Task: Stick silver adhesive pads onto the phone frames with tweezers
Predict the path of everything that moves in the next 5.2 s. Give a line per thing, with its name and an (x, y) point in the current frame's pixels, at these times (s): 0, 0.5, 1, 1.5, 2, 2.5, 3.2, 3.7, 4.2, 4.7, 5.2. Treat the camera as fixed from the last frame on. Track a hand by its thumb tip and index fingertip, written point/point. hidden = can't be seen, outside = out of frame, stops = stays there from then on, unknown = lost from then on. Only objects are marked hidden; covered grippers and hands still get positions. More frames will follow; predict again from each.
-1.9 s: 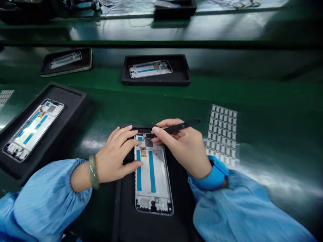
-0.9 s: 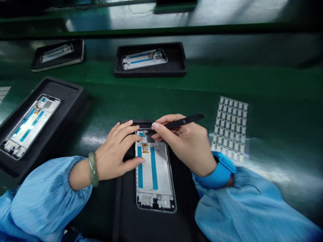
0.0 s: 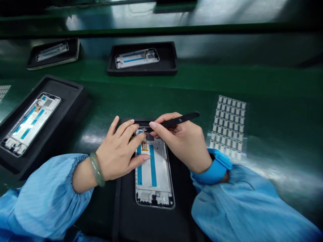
black tweezers: (173, 122) (179, 116) (174, 120) (173, 119) (172, 120) (173, 121) (171, 123) (170, 121) (168, 122) (169, 119) (161, 122)
right hand: (152, 122)/(156, 124) (155, 117)/(159, 115) (153, 121)/(154, 120) (152, 121)/(153, 121) (152, 120)/(154, 120) (152, 122)/(154, 121) (152, 122)/(153, 121) (150, 121)/(151, 121) (151, 122)/(150, 122) (151, 121)/(151, 119) (149, 122)/(145, 120)

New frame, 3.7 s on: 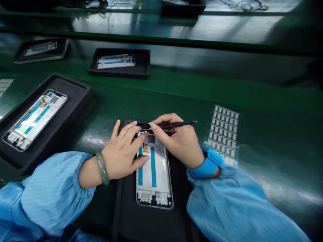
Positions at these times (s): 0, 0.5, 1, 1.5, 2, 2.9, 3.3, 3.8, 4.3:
black tweezers: (172, 125) (170, 126) (171, 124) (163, 125) (172, 123) (167, 117) (165, 121) (171, 120) (167, 122)

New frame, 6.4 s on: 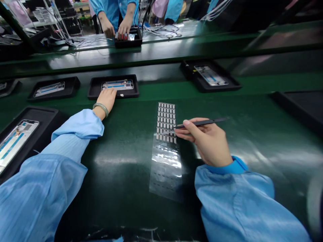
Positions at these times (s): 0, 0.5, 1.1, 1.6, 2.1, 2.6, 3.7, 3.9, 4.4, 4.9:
black tweezers: (201, 123) (211, 132) (186, 141) (181, 141) (181, 143) (182, 147) (178, 151) (173, 152) (169, 154) (166, 157)
black tray with phone frame: (114, 87) (100, 89) stops
clear sheet of silver adhesive pads: (166, 142) (166, 141) (163, 141) (158, 144) (154, 145) (152, 147) (151, 148) (151, 149) (149, 151) (147, 151)
left hand: (114, 96)/(119, 93) (167, 148)/(170, 135) (160, 142)/(163, 139) (158, 143)/(158, 144) (158, 144)/(157, 146) (158, 143)/(155, 148) (152, 145)/(155, 153) (149, 149)/(157, 156) (151, 157)/(155, 152) (154, 155)/(154, 154)
right hand: (184, 121)/(188, 121) (198, 127)/(190, 130) (168, 140)/(169, 139) (166, 141)/(166, 146) (165, 143)/(164, 146) (165, 145)/(164, 148) (163, 150)/(160, 149) (163, 152)/(159, 150) (159, 153)/(158, 143) (158, 157)/(156, 144)

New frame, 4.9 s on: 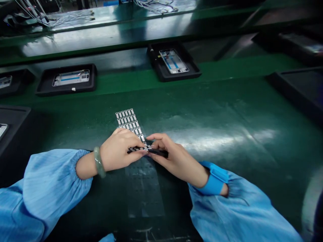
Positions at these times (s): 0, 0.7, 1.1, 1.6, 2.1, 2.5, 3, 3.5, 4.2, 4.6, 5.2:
black tweezers: (158, 152) (158, 155) (157, 156) (156, 155) (195, 131) (169, 134) (167, 133) (216, 117) (213, 115) (209, 116) (163, 134)
black tray with phone frame: (174, 61) (174, 61) (174, 61) (174, 61) (174, 61) (174, 61) (174, 61) (174, 61) (141, 61) (121, 82) (115, 171)
clear sheet of silver adhesive pads: (137, 149) (138, 152) (138, 153) (137, 154) (137, 153) (139, 153) (140, 153) (163, 143) (159, 134) stops
small silver adhesive pad: hidden hidden hidden hidden hidden hidden (150, 147) (188, 110) (182, 110) (178, 110) (127, 138)
left hand: (146, 151)/(146, 150) (152, 158)/(143, 150) (149, 150)/(144, 151) (146, 141)/(142, 147) (143, 158)/(146, 140) (144, 157)/(147, 140) (145, 157)/(148, 140) (173, 148)/(174, 128) (127, 80)/(131, 78) (106, 103)/(111, 103) (89, 238)/(94, 234)
right hand: (150, 152)/(148, 139) (152, 155)/(146, 134) (149, 156)/(144, 133) (148, 156)/(142, 137) (191, 120)/(174, 133) (159, 126)/(162, 130) (157, 125)/(160, 130) (216, 106)/(212, 112) (207, 111)/(208, 113) (201, 114)/(206, 113) (145, 133)/(157, 131)

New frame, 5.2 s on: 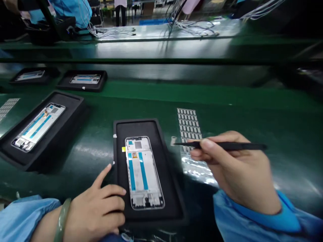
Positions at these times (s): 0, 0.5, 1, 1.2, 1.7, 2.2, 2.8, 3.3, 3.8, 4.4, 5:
black tweezers: (220, 145) (158, 135) (156, 138) (156, 138) (156, 139) (163, 129) (152, 135) (153, 134) (153, 134) (153, 136) (151, 135)
small silver adhesive pad: (173, 141) (132, 138) (130, 139) (131, 139) (131, 140) hidden hidden hidden hidden hidden hidden
left hand: (122, 223)/(126, 222) (129, 152)/(129, 146) (130, 153)/(130, 148) (130, 153)/(131, 149) (130, 153)/(134, 147) (132, 154)/(134, 146) (132, 154)/(135, 144) stops
right hand: (200, 140)/(209, 141) (144, 134)/(150, 135) (143, 137)/(148, 138) (143, 138)/(148, 138) (142, 139)/(148, 138) (149, 130)/(154, 126) (140, 136)/(145, 134) (140, 136)/(145, 134) (140, 135)/(145, 133) (140, 137)/(144, 135) (139, 135)/(142, 133)

